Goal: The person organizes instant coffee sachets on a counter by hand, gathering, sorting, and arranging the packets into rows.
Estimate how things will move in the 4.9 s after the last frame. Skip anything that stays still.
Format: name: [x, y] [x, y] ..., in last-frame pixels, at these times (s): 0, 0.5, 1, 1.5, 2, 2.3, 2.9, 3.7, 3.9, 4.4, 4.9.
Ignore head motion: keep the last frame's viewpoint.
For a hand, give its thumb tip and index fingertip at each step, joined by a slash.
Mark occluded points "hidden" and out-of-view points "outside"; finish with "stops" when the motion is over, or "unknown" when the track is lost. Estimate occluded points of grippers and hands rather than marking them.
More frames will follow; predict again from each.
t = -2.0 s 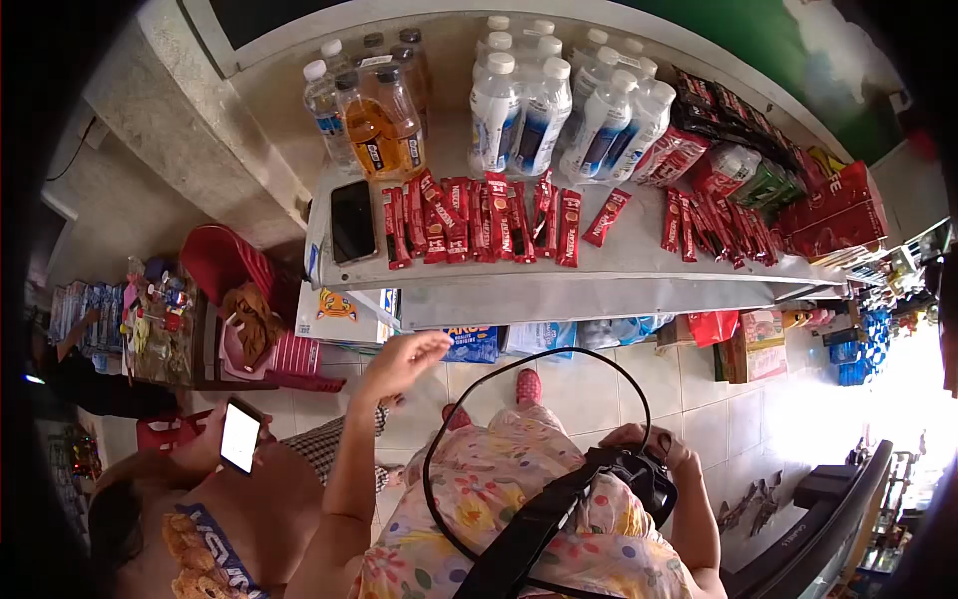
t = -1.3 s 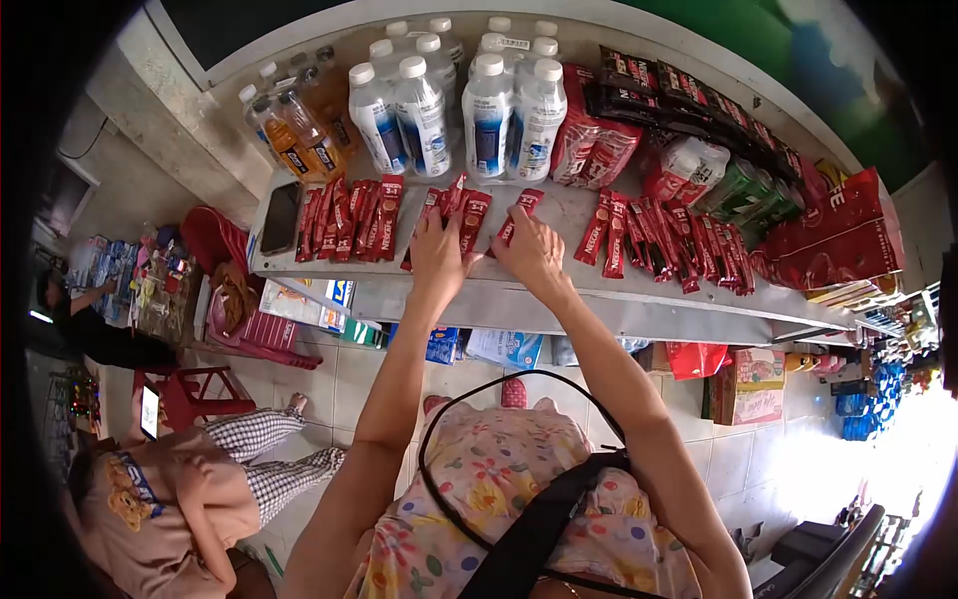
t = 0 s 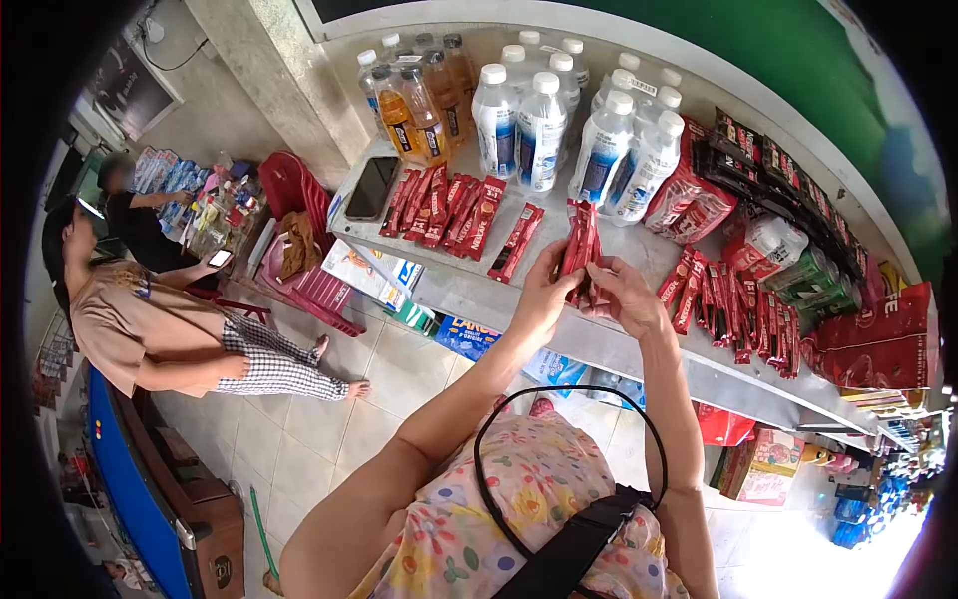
bunch of red coffee sachets: [581, 252] [581, 260] [572, 249] [514, 231] [539, 231] [576, 233] [653, 234] [699, 294] [695, 303] [689, 287] [656, 269]
small pile of red coffee sachets: [445, 210] [445, 210] [458, 211] hidden hidden hidden hidden hidden hidden [478, 213] [466, 201]
left hand: [581, 269]/[573, 242] [485, 226]/[476, 204] [447, 198]/[420, 191] [488, 215]/[474, 202] [516, 226]/[528, 218] [561, 221]/[560, 210] [656, 268]/[661, 240] [707, 278]/[703, 284] [692, 269]/[697, 277] [489, 204]/[491, 198] [448, 203]/[425, 171]
right hand: [592, 268]/[587, 265] [569, 247]/[560, 253] [552, 244]/[550, 251] [519, 232]/[516, 228] [536, 244]/[545, 251] [572, 239]/[573, 230] [639, 288]/[690, 243] [704, 300]/[718, 283] [715, 307]/[714, 298] [677, 278]/[676, 276] [639, 260]/[641, 254]

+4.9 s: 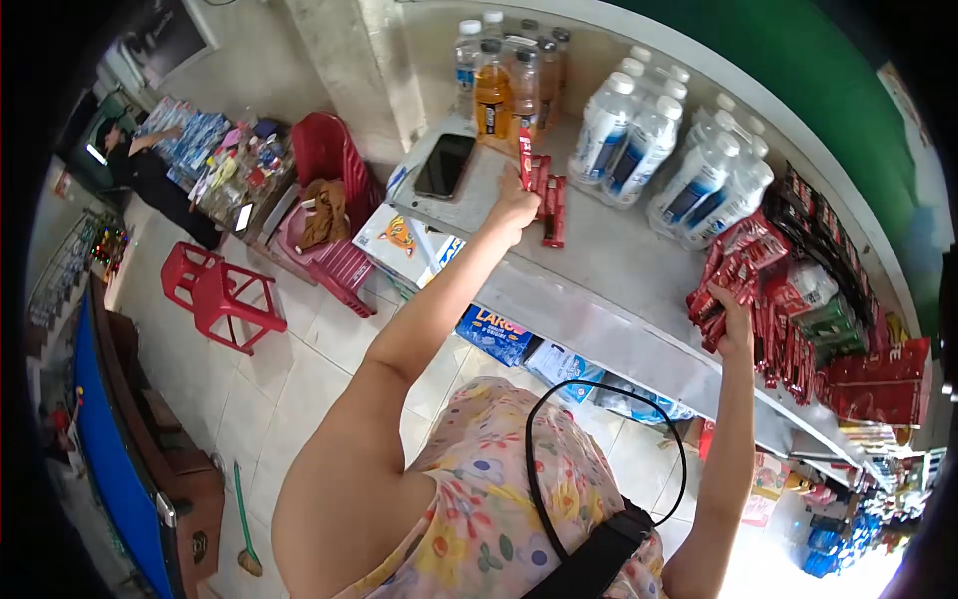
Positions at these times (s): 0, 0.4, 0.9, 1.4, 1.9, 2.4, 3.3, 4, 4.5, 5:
bunch of red coffee sachets: [723, 297] [681, 274] [668, 273] [687, 290] [656, 266] [565, 317] [583, 224] [639, 266] [607, 246] [672, 267]
left hand: [531, 197]/[508, 159] [639, 250]/[638, 233] [612, 244]/[610, 234] [562, 232]/[561, 192] [619, 249]/[590, 203] [549, 339]/[556, 312] [522, 190]/[512, 174] [571, 253]/[577, 221] [572, 226]/[574, 207] [569, 223]/[558, 200]
right hand: [714, 287]/[714, 281] [678, 267]/[674, 256] [661, 264]/[663, 255] [685, 276]/[683, 273] [653, 253]/[651, 247] [560, 313]/[555, 296] [570, 213]/[579, 214] [632, 251]/[642, 255] [578, 278]/[607, 261] [656, 262]/[657, 258]

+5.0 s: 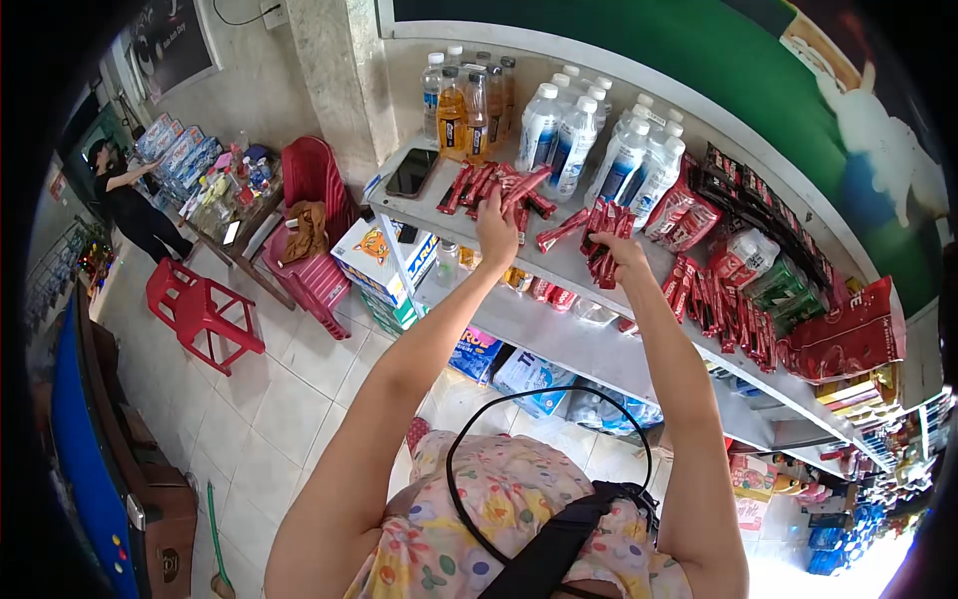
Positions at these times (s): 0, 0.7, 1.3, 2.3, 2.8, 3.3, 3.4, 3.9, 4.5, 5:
bunch of red coffee sachets: [606, 240] [593, 232] [608, 246] [602, 247] [553, 214] [567, 213] [572, 222] [561, 235] [591, 241] [653, 256]
small pile of red coffee sachets: [494, 190] [498, 192] [501, 193] [492, 190] [467, 188] [476, 186] [472, 187] [480, 184] [477, 191] [477, 191]
left hand: [510, 204]/[500, 187] [578, 247]/[576, 225] [515, 178]/[487, 173] [484, 169]/[475, 165] [543, 191]/[553, 205] [471, 189]/[465, 181] [459, 186]/[448, 178] [482, 194]/[469, 165] [350, 377]/[377, 378] [584, 441]/[588, 431]
right hand: [591, 236]/[593, 234] [583, 220]/[577, 226] [603, 237]/[597, 235] [600, 239]/[596, 231] [551, 205]/[546, 200] [554, 208]/[557, 208] [558, 215]/[562, 217] [539, 229]/[569, 229] [563, 243]/[588, 251] [629, 258]/[644, 259]

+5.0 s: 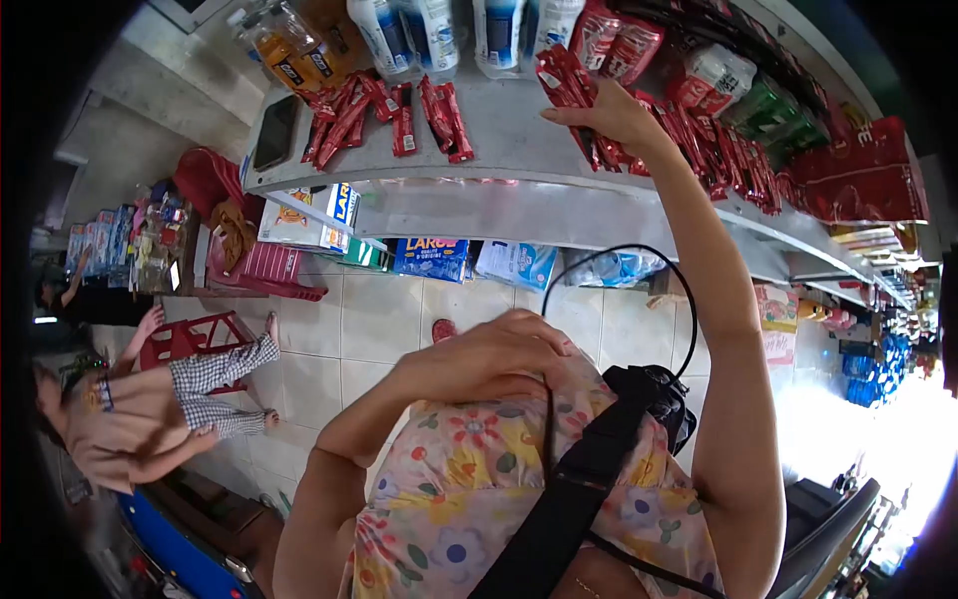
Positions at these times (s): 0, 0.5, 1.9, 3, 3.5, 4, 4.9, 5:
bunch of red coffee sachets: [581, 105] [558, 116] [259, 152] [228, 295] [126, 321] hidden hidden hidden
left hand: [542, 395]/[546, 380] [503, 405]/[518, 393] [169, 482]/[171, 471] [248, 340]/[260, 337] [270, 309]/[282, 310] [303, 424]/[291, 442] [240, 435]/[253, 449] [244, 430]/[257, 444]
right hand: [547, 119]/[571, 111] [527, 100]/[533, 101] [244, 155]/[252, 134] [215, 302]/[235, 270] [137, 354]/[154, 345] [163, 272]/[177, 249] [151, 203]/[164, 181] [149, 201]/[165, 181]

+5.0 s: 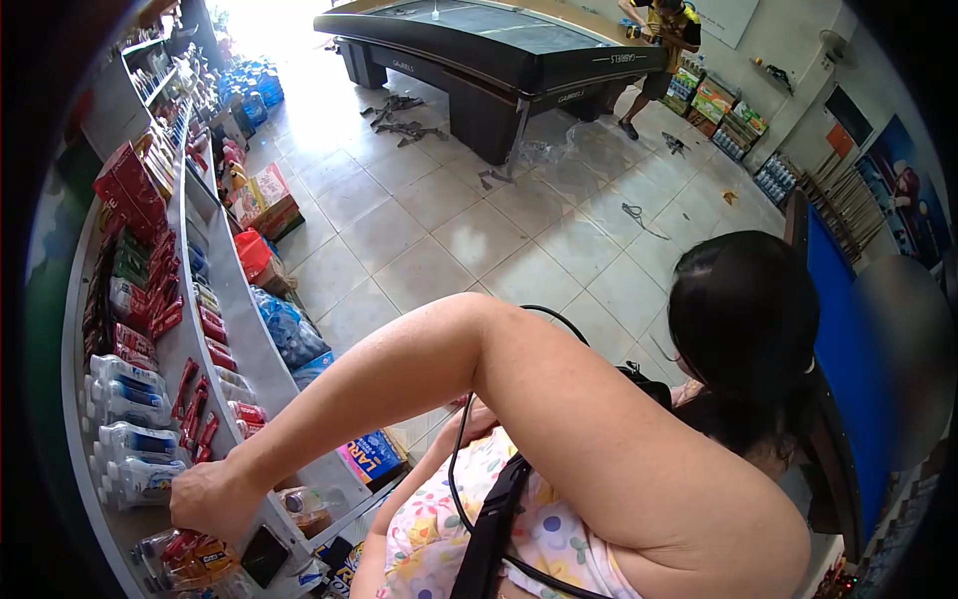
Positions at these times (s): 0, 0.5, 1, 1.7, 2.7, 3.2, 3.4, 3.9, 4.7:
bunch of red coffee sachets: hidden hidden [221, 406] [188, 426] [167, 352] [164, 362] [164, 349] [170, 348] [166, 340]
small pile of red coffee sachets: [213, 492] [213, 492] [213, 492] [207, 484] [181, 388] [179, 407] [182, 406] [177, 389] [177, 389]
left hand: [495, 404]/[508, 387] [450, 398]/[456, 382] [341, 399]/[342, 395] [205, 488]/[203, 513] [172, 381]/[169, 397] [169, 393]/[162, 406] [170, 407]/[168, 424] [175, 317]/[168, 326] [191, 191]/[190, 186]
right hand: [223, 546]/[205, 526] [223, 521]/[206, 512] [203, 426]/[200, 414] [186, 439]/[181, 429] [170, 356]/[164, 367] [167, 368]/[159, 373] [164, 357]/[155, 364] [171, 344]/[160, 354] [193, 161]/[196, 166]

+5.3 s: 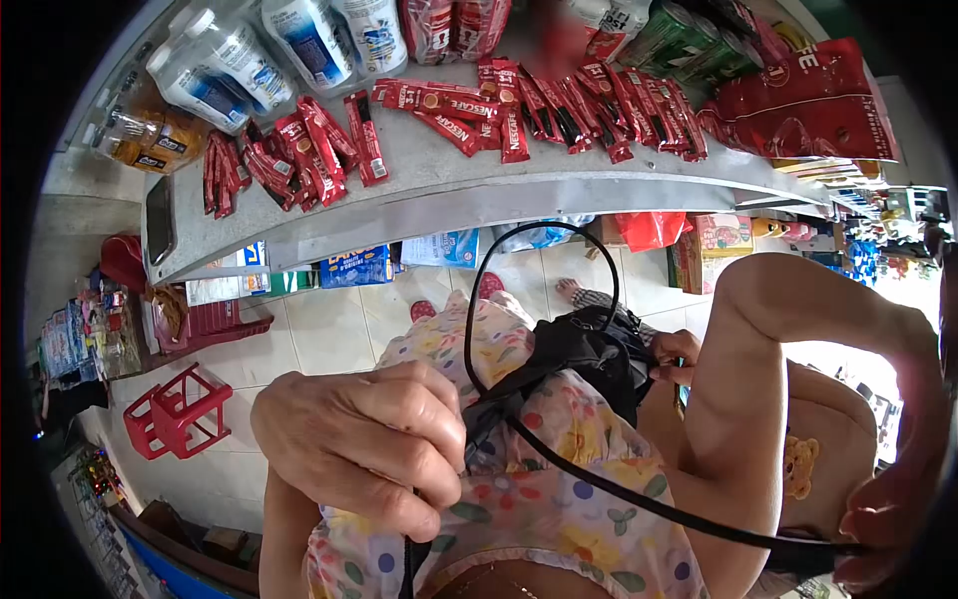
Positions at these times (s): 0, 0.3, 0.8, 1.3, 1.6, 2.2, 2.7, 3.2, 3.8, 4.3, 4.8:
left hand: [423, 523]/[429, 515] [379, 562]/[415, 540] [506, 500]/[532, 453] [506, 506]/[533, 469] [493, 504]/[528, 466] [502, 508]/[540, 469] [513, 511]/[554, 453] [515, 468]/[565, 446] [541, 488]/[582, 441] [569, 503]/[617, 444] [574, 465]/[631, 433]

